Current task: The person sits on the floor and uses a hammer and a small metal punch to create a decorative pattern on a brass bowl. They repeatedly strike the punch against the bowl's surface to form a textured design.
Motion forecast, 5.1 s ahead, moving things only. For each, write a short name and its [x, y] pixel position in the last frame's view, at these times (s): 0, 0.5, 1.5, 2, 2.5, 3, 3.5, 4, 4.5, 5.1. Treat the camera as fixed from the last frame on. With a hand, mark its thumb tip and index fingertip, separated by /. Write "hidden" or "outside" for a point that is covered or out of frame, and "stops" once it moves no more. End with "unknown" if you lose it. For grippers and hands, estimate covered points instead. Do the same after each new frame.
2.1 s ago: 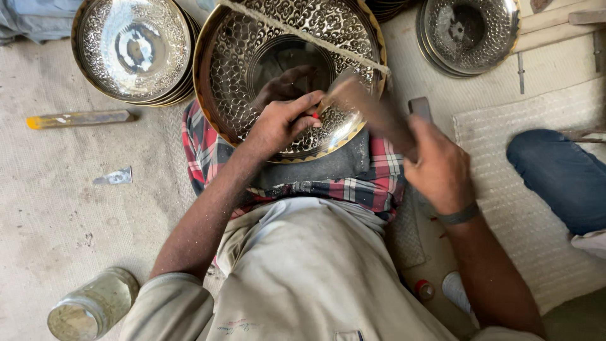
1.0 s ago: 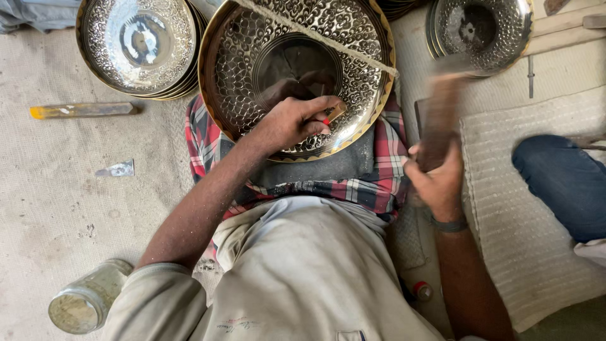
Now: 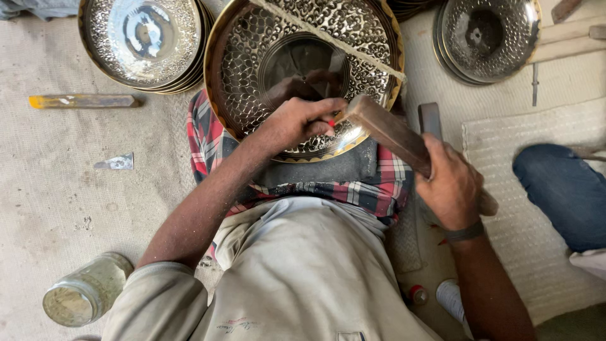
wooden mallet stick: [415, 151] [427, 147] [411, 172] [404, 171] [426, 173] [422, 179] [422, 167] [380, 136] [371, 97] [402, 120]
small metal punch with red band: [335, 120] [335, 118] [339, 137] [341, 138] [341, 139] [341, 141] [294, 104] [290, 124] stops
left hand: [334, 131]/[348, 100] [331, 135]/[346, 104] [333, 147]/[359, 123] [335, 146]/[360, 121] [334, 145]/[360, 124] [332, 147]/[358, 127] [308, 120]/[297, 91] [302, 134]/[287, 115] [300, 131]/[285, 112] [299, 129]/[285, 109]
right hand: [418, 170]/[426, 133] [418, 168]/[438, 136] [401, 194]/[418, 167] [405, 194]/[419, 163] [406, 194]/[426, 171] [408, 193]/[430, 165] [391, 194]/[416, 170] [389, 153]/[386, 110] [385, 125]/[375, 77] [404, 121]/[372, 94]

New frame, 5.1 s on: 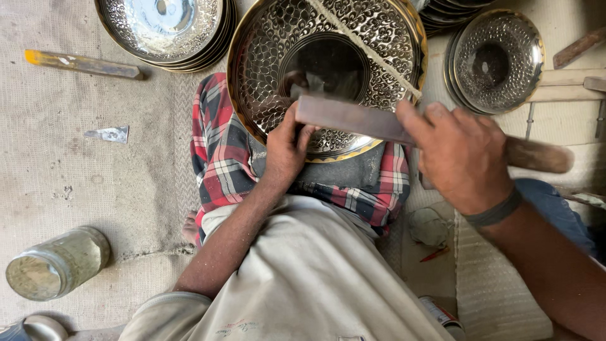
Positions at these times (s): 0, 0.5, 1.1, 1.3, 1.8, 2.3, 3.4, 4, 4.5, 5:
wooden mallet stick: [426, 132] [413, 118] [406, 115] [406, 117] [419, 127] [430, 97] [420, 166] [408, 170] [416, 171] [395, 184]
small metal punch with red band: [310, 117] [311, 117] [316, 116] [316, 115] [316, 123] [314, 116] [345, 133] [344, 136] [343, 134] [345, 147]
left hand: [316, 126]/[306, 103] [320, 127]/[310, 106] [323, 129]/[315, 102] [324, 130]/[316, 102] [323, 130]/[317, 102] [324, 132]/[314, 106] [338, 145]/[357, 118] [337, 147]/[357, 120] [335, 148]/[356, 123] [340, 151]/[363, 130]
right hand: [427, 132]/[403, 101] [423, 139]/[419, 92] [421, 140]/[421, 96] [417, 144]/[419, 95] [430, 143]/[421, 103] [422, 137]/[439, 81] [408, 192]/[422, 163] [409, 194]/[430, 161] [407, 199]/[425, 167] [392, 205]/[413, 179]

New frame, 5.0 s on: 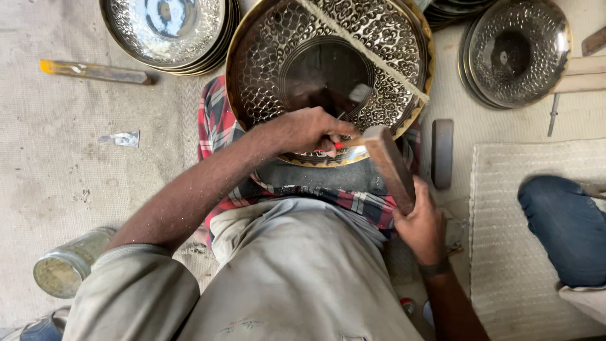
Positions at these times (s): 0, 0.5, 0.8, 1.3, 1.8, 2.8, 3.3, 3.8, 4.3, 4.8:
wooden mallet stick: [399, 180] [448, 146] [417, 143] [443, 144] [441, 143] [409, 167] [375, 124] [370, 107] [388, 121] [401, 122]
small metal punch with red band: [346, 144] [341, 122] [341, 124] [339, 123] [339, 123] [293, 124] [291, 122] stops
left hand: [340, 147]/[364, 126] [338, 143]/[345, 109] [337, 143]/[345, 110] [337, 141]/[347, 108] [336, 140]/[349, 107] [309, 126]/[291, 108] [300, 130]/[286, 112] stops
right hand: [396, 202]/[418, 175] [416, 173]/[443, 138] [426, 172]/[437, 132] [426, 176]/[445, 135] [430, 176]/[447, 138] [392, 194]/[415, 157] [390, 142]/[373, 89] [391, 125]/[373, 75] [398, 139]/[380, 92] [400, 134]/[378, 92]

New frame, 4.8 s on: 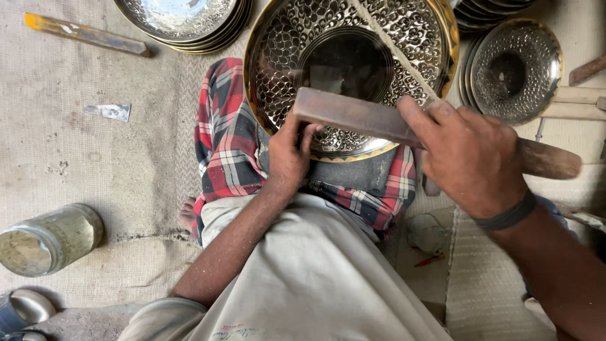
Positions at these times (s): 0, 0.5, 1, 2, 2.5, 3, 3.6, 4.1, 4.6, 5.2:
wooden mallet stick: [426, 131] [436, 98] [406, 134] [426, 129] [437, 132] [404, 117] [468, 150] [420, 148] [424, 160] [433, 161]
small metal punch with red band: [306, 113] [307, 112] hidden hidden hidden [307, 114] [351, 120] stops
left hand: [315, 125]/[306, 104] [319, 125]/[306, 105] [322, 125]/[312, 112] [325, 128]/[315, 110] [327, 129]/[317, 114] [323, 121]/[313, 104] [347, 138]/[357, 106] stops
right hand: [421, 143]/[408, 98] [414, 133]/[428, 71] [410, 148]/[404, 100] [419, 146]/[411, 94] [429, 147]/[419, 98] [426, 152]/[427, 102] [417, 175]/[435, 158] [423, 180]/[441, 141] [426, 182]/[444, 140] [425, 186]/[449, 151]

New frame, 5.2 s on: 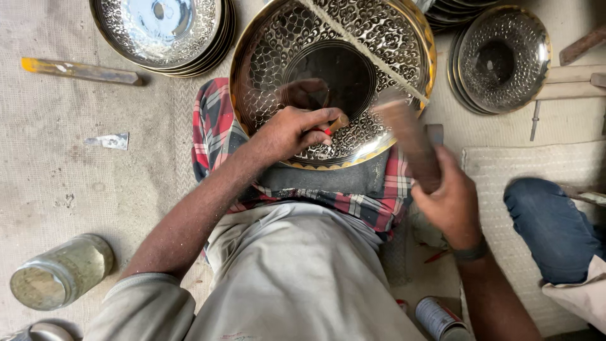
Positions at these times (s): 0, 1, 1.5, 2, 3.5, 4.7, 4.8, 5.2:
wooden mallet stick: [419, 156] [467, 136] [412, 145] [414, 155] [390, 130] [352, 103] [395, 114] [380, 116]
small metal punch with red band: [333, 127] [338, 122] [340, 121] [339, 123] [271, 127] [286, 140] [291, 147] [291, 147]
left hand: [330, 141]/[342, 112] [337, 139]/[345, 108] [339, 138]/[348, 108] [337, 138]/[349, 108] [284, 122]/[275, 111] [299, 149]/[279, 128] stops
right hand: [414, 181]/[434, 145] [417, 173]/[442, 139] [420, 174]/[440, 133] [420, 176]/[437, 136] [384, 149]/[408, 113] [388, 126]/[363, 84] [391, 126]/[363, 88] [387, 135]/[363, 93]

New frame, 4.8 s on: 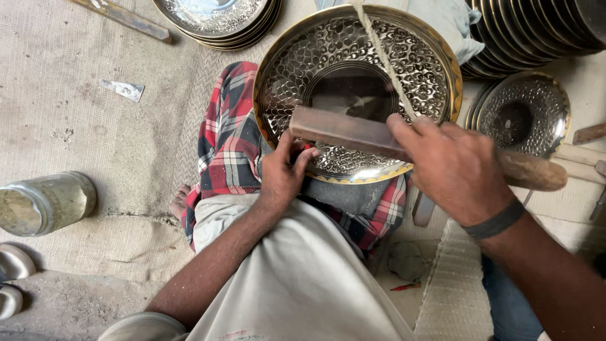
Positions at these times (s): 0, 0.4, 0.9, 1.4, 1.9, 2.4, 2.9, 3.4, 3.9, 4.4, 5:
wooden mallet stick: [421, 145] [406, 142] [421, 148] [401, 106] [400, 114] [408, 148] [420, 150] [409, 115] [406, 141] [408, 148] [399, 133]
small metal punch with red band: [307, 145] [307, 145] [308, 146] [307, 135] [308, 137] [311, 141] [311, 142] [310, 131] [312, 136] [315, 135] [314, 131]
left hand: [313, 150]/[299, 124] [316, 152]/[303, 125] [316, 152]/[304, 125] [316, 149]/[303, 124] [317, 149]/[306, 123] [318, 150]/[308, 122] [317, 149]/[308, 122] [317, 146]/[308, 119] [318, 149]/[313, 121] stops
right hand: [413, 155]/[399, 111] [408, 162]/[397, 116] [413, 161]/[400, 114] [403, 155]/[406, 97] [404, 162]/[409, 102] [409, 162]/[401, 127] [415, 165]/[406, 115] [411, 155]/[420, 102] [410, 169]/[412, 116] stops

